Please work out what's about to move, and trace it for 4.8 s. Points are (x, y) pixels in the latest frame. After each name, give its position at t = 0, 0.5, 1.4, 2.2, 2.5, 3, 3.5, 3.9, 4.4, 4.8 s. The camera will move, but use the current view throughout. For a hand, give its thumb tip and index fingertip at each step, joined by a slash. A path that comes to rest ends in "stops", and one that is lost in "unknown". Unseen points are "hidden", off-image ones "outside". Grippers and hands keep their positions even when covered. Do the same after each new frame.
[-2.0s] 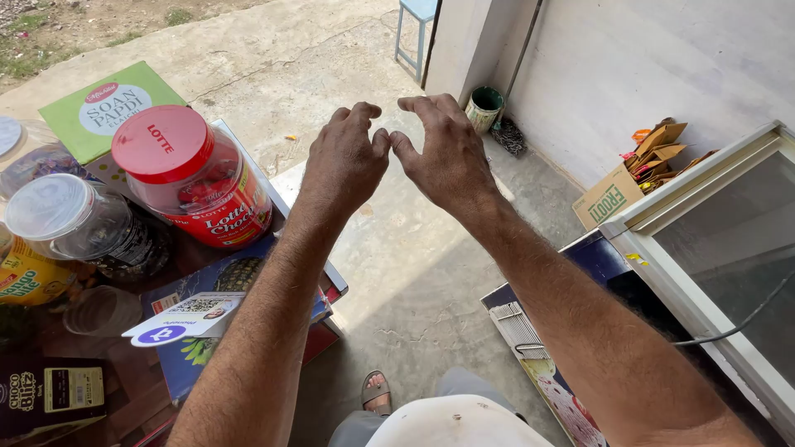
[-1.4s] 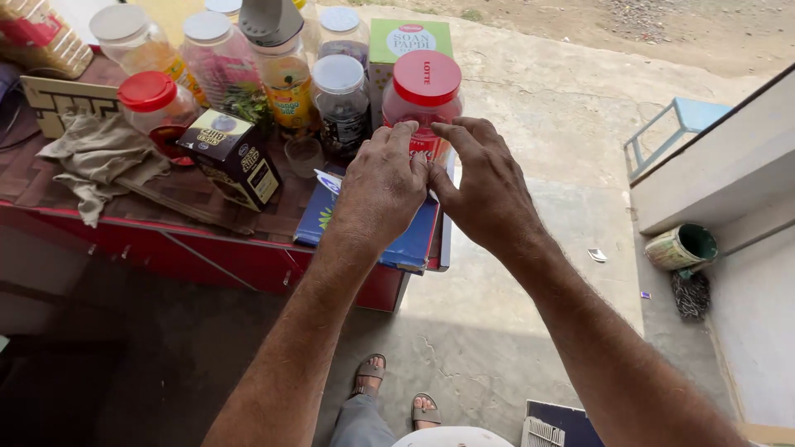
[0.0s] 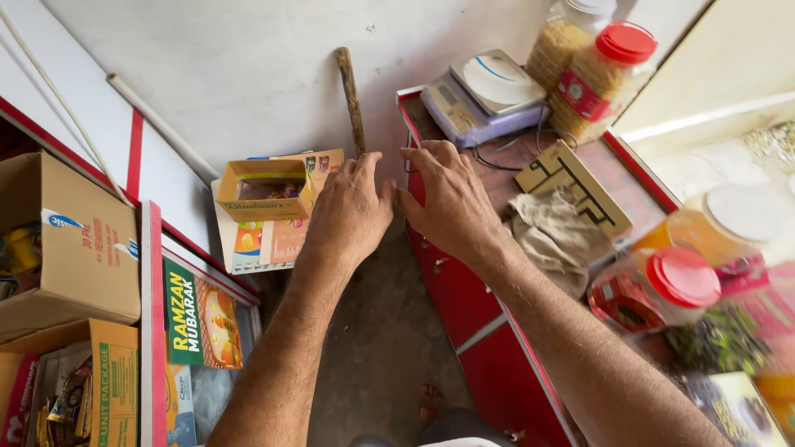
left hand: (391, 181)/(374, 155) (356, 91)/(342, 73) (358, 14)/(356, 6) (441, 14)/(444, 13) (460, 25)/(463, 22) (494, 47)/(492, 56) (500, 61)/(498, 71) (508, 71)/(505, 81) (515, 74)/(515, 87) (513, 77)/(511, 90)
right hand: (401, 195)/(405, 149) (360, 103)/(368, 67) (362, 25)/(378, 3) (450, 38)/(469, 14) (468, 43)/(486, 25) (495, 60)/(519, 62) (508, 83)/(526, 90) (511, 92)/(532, 94) (513, 87)/(536, 89) (517, 90)/(529, 94)

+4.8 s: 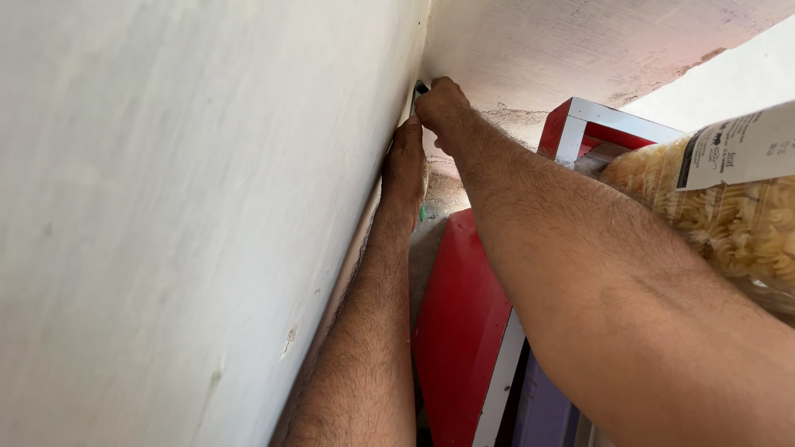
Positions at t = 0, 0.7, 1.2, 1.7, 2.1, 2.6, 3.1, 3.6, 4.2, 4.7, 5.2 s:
broom with grey pipe handle and straw-green bristles: (419, 130) (414, 147) (409, 156) (404, 149) (423, 196) (431, 311) outside hidden hidden hidden outside
left hand: (410, 117)/(407, 119) (408, 133)/(399, 137) (412, 157)/(401, 141) (429, 156)/(394, 119) (487, 150)/(444, 137) (489, 308)/(442, 240) unknown
right hand: (422, 114)/(439, 90) (405, 130)/(419, 129) (406, 125)/(418, 125) (408, 101)/(434, 105) (426, 122)/(469, 78) outside/(467, 390) unknown

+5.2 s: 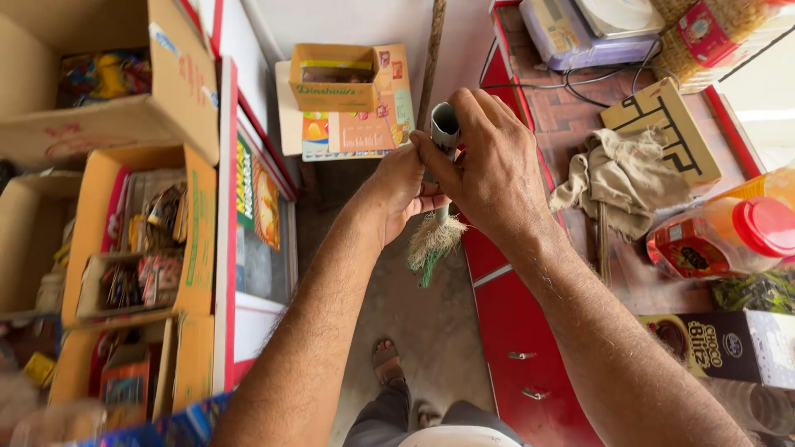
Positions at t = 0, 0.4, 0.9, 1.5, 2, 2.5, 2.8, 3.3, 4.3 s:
broom with grey pipe handle and straw-green bristles: (441, 205) (434, 348) outside outside outside outside outside outside outside
left hand: (434, 138)/(455, 152) (432, 285)/(450, 294) outside outside outside outside outside outside outside
right hand: (414, 137)/(454, 127) (413, 327)/(438, 305) outside outside outside outside outside unknown

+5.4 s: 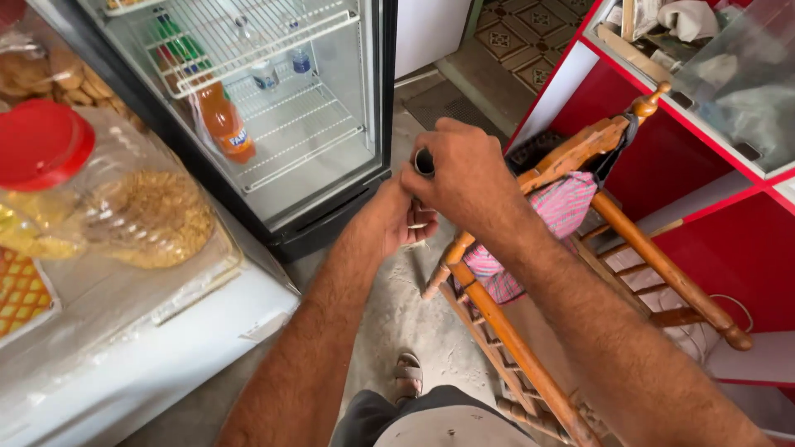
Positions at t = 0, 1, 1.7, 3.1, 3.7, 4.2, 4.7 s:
broom with grey pipe handle and straw-green bristles: (416, 211) (425, 114) (451, 83) (470, 14) (462, 3) outside (444, 5)
left hand: (421, 167)/(432, 191) (436, 90)/(443, 119) (462, 60)/(465, 91) (487, 23)/(492, 26) (480, 20)/(464, 31) (471, 13)/(468, 21) (456, 14)/(463, 23)
right hand: (407, 169)/(423, 159) (419, 69)/(434, 64) (448, 31)/(464, 31) outside (483, 15)/(490, 2) (474, 15)/(478, 11) (464, 25)/(465, 22)

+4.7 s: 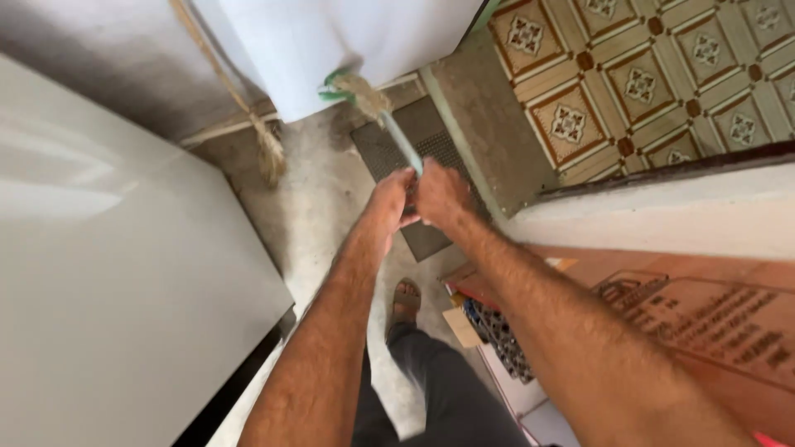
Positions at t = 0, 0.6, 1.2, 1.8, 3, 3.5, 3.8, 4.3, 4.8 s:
broom with grey pipe handle and straw-green bristles: (393, 130) (397, 108) (430, 92) (383, 113) (378, 120) (369, 131) (388, 138) (418, 104) (374, 136)
left hand: (408, 171)/(422, 178) (394, 129)/(388, 126) (409, 99)/(402, 95) (392, 110)/(383, 105) (368, 118)/(363, 118) (374, 112)/(367, 112) (384, 119)/(378, 118) (401, 114)/(393, 114) (379, 123)/(371, 123)
right hand: (420, 191)/(428, 177) (414, 154)/(420, 145) (436, 129)/(442, 123) (413, 141)/(414, 140) (405, 154)/(405, 151) (398, 161)/(396, 153) (412, 169)/(413, 170) (432, 143)/(436, 132) (410, 157)/(406, 156)

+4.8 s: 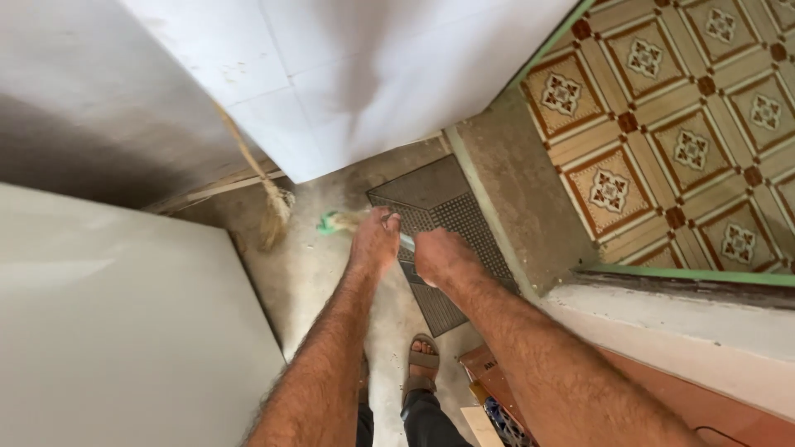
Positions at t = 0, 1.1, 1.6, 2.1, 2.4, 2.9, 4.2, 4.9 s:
broom with grey pipe handle and straw-green bristles: (388, 235) (196, 187) (176, 195) (193, 197) (180, 207) (290, 249) (315, 290) (303, 325)
left hand: (395, 216)/(386, 211) (207, 184)/(201, 188) (186, 219)/(181, 224) (182, 216)/(181, 225) (195, 219)/(191, 224) (259, 254)/(255, 261) (252, 308)/(254, 309) (279, 351)/(279, 354)
right hand: (430, 264)/(425, 259) (264, 194)/(266, 189) (249, 192)/(230, 184) (245, 189)/(231, 182) (239, 198)/(208, 191) (332, 250)/(315, 235) (370, 282)/(352, 271) (334, 310)/(322, 302)

